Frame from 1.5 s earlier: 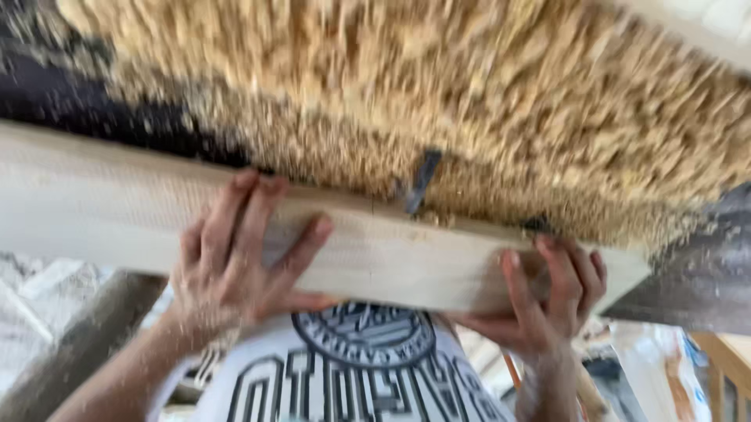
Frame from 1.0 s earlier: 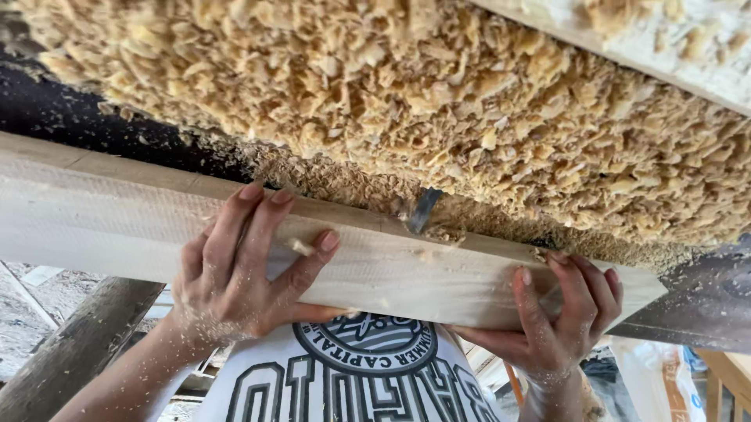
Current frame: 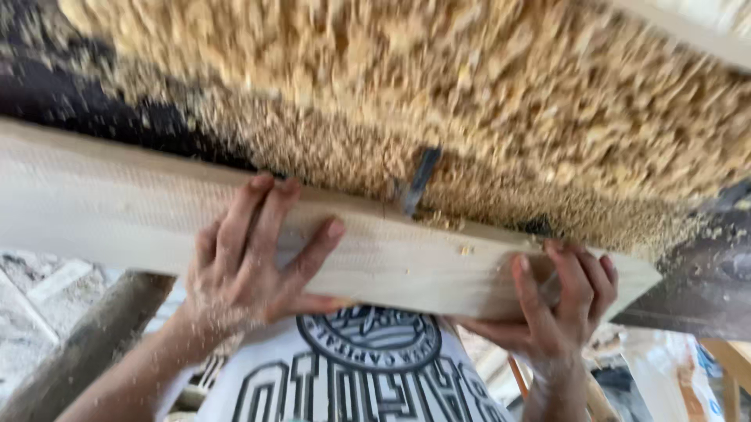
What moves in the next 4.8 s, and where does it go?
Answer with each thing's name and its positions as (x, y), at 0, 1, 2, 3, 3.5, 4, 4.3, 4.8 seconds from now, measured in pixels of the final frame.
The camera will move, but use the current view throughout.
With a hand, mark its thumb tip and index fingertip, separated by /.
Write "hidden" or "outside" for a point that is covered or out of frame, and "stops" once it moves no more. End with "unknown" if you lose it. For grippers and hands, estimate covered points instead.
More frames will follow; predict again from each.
long pale wooden plank: (270, 234) (275, 227) (287, 250) (281, 226) (286, 252) (295, 255) (295, 252) (299, 236)
left hand: (347, 308)/(335, 214) (362, 288)/(336, 195) (373, 310)/(350, 227) (366, 296)/(348, 204) (374, 316)/(357, 232) (375, 309)/(360, 228) (388, 307)/(360, 222) (384, 300)/(361, 208)
right hand: (449, 319)/(515, 259) (478, 300)/(534, 233) (474, 314)/(534, 255) (487, 302)/(549, 236) (480, 314)/(541, 260) (481, 315)/(539, 255) (500, 310)/(553, 247) (496, 301)/(554, 242)

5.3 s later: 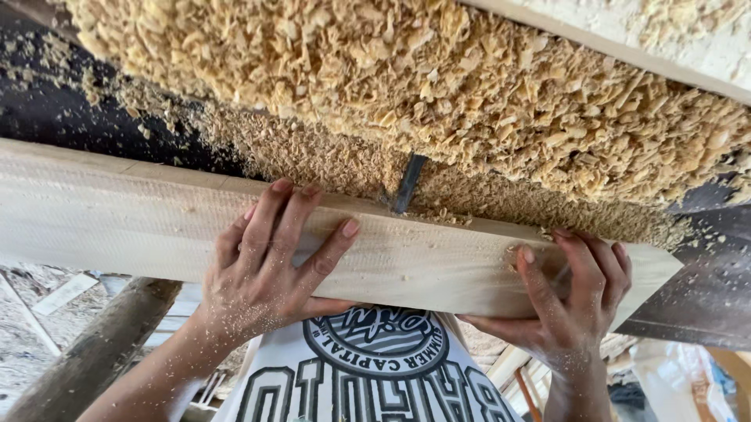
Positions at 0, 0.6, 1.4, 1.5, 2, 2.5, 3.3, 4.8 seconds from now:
long pale wooden plank: (287, 240) (253, 224) (245, 222) (248, 217) (242, 211) (274, 221) (251, 221) (333, 251)
left hand: (354, 306)/(348, 218) (302, 296)/(292, 199) (295, 287)/(285, 190) (292, 285)/(286, 181) (321, 287)/(326, 186) (352, 299)/(351, 205) (288, 295)/(277, 191) (323, 304)/(312, 218)
right hand: (461, 309)/(519, 248) (421, 309)/(478, 240) (414, 310)/(466, 232) (409, 314)/(458, 234) (436, 323)/(464, 260) (451, 324)/(495, 254) (422, 321)/(452, 254) (432, 323)/(500, 260)

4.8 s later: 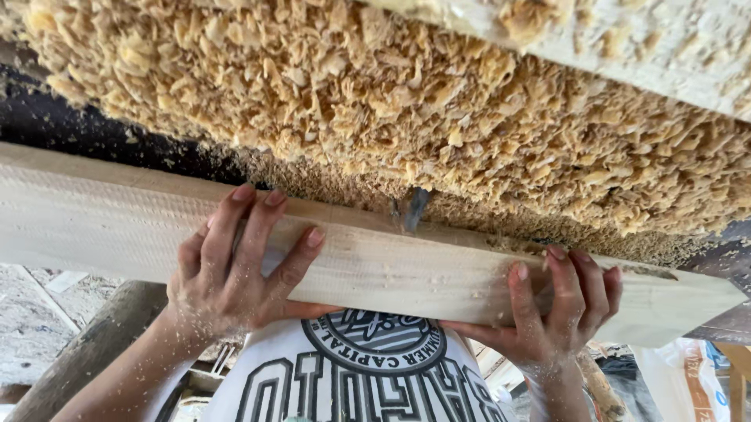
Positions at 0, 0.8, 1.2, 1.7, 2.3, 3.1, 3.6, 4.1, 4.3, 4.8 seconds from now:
long pale wooden plank: (340, 256) (337, 234) (318, 260) (336, 261) (335, 258) (343, 269) (345, 265) (343, 250) (346, 248) (351, 265)
left hand: (332, 309)/(318, 226) (336, 294)/(313, 200) (299, 323)/(285, 229) (305, 314)/(298, 224) (306, 305)/(296, 216) (338, 327)/(308, 247) (328, 320)/(308, 237) (318, 303)/(307, 218) (327, 309)/(311, 220) (338, 323)/(318, 239)
right hand: (441, 324)/(513, 265) (450, 314)/(525, 244) (424, 325)/(483, 268) (431, 322)/(493, 270) (440, 316)/(502, 258) (447, 317)/(505, 257) (450, 319)/(509, 258) (447, 311)/(512, 251) (455, 309)/(518, 245) (455, 318)/(515, 258)

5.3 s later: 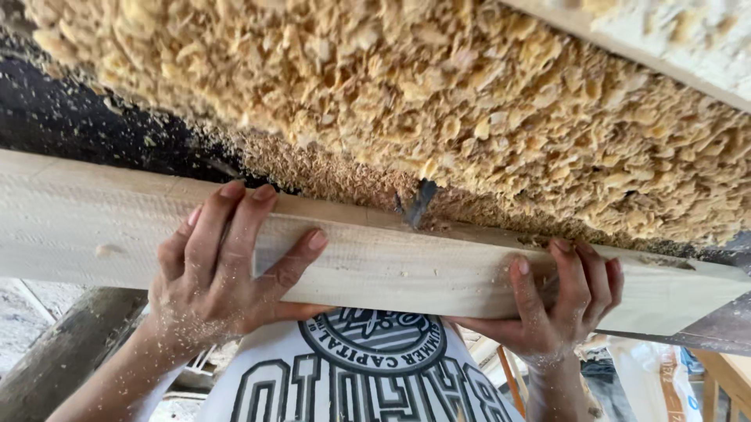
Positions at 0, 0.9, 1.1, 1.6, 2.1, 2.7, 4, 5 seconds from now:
long pale wooden plank: (346, 256) (350, 257) (354, 256) (351, 244) (356, 256) (356, 258) (366, 262) (367, 261)
left hand: (326, 311)/(319, 224) (335, 313)/(321, 229) (336, 311)/(324, 229) (322, 298)/(319, 211) (352, 319)/(329, 234) (334, 312)/(336, 233) (344, 324)/(345, 241) (353, 318)/(345, 238)
right hand: (445, 317)/(511, 259) (458, 316)/(519, 254) (457, 312)/(521, 251) (451, 304)/(521, 249) (465, 308)/(530, 245) (449, 319)/(520, 259) (463, 317)/(529, 265) (468, 313)/(533, 257)

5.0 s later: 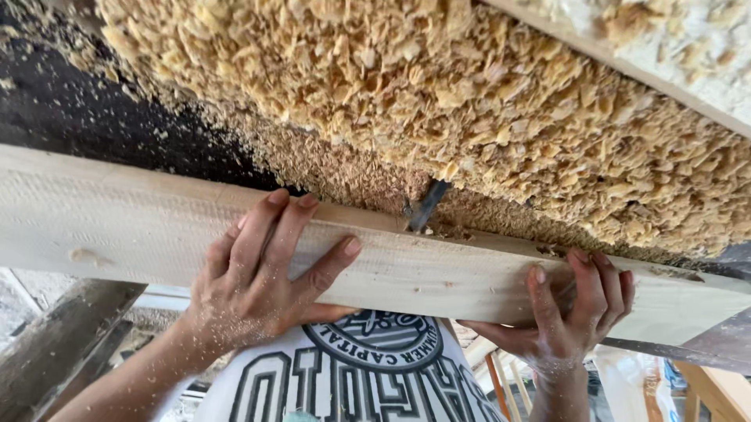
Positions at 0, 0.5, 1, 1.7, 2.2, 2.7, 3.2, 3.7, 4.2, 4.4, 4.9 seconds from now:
long pale wooden plank: (370, 260) (373, 259) (371, 245) (379, 266) (378, 263) (377, 260) (381, 247) (380, 246) (356, 249) (333, 249) (346, 234)
left hand: (354, 315)/(351, 236) (355, 312)/(361, 238) (338, 298)/(361, 219) (368, 326)/(365, 244) (374, 323)/(370, 240) (377, 317)/(371, 233) (368, 303)/(372, 218) (369, 313)/(368, 222) (324, 309)/(313, 213) (305, 306)/(294, 208) (297, 282)/(319, 174)
right hand: (464, 316)/(531, 264) (464, 321)/(530, 268) (452, 313)/(531, 265) (469, 320)/(540, 270) (473, 322)/(543, 266) (479, 318)/(548, 261) (474, 310)/(550, 261) (480, 302)/(559, 252) (435, 309)/(508, 249) (420, 312)/(488, 251) (426, 309)/(482, 261)

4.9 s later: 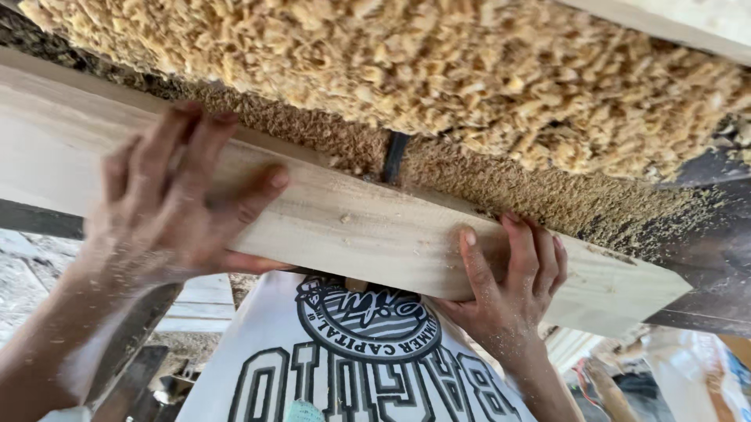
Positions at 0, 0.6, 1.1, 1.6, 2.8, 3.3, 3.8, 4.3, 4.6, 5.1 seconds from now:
long pale wooden plank: (329, 219) (349, 228) (341, 231) (385, 261) (379, 289) (394, 268) (377, 256) (363, 243) stops
left hand: (286, 270)/(288, 157) (324, 282)/(327, 186) (296, 287)/(273, 180) (347, 224)/(338, 196) (59, 258)/(71, 236) (90, 217)/(107, 242) (127, 219)/(66, 195) (302, 296)/(245, 189) (304, 296)/(250, 191) (302, 291)/(255, 181)
right hand: (424, 293)/(469, 236) (441, 292)/(493, 236) (420, 296)/(457, 234) (452, 233)/(441, 194) (414, 314)/(512, 304) (422, 312)/(521, 271) (410, 312)/(491, 241) (394, 303)/(465, 231) (394, 302)/(465, 229) (399, 301)/(472, 225)

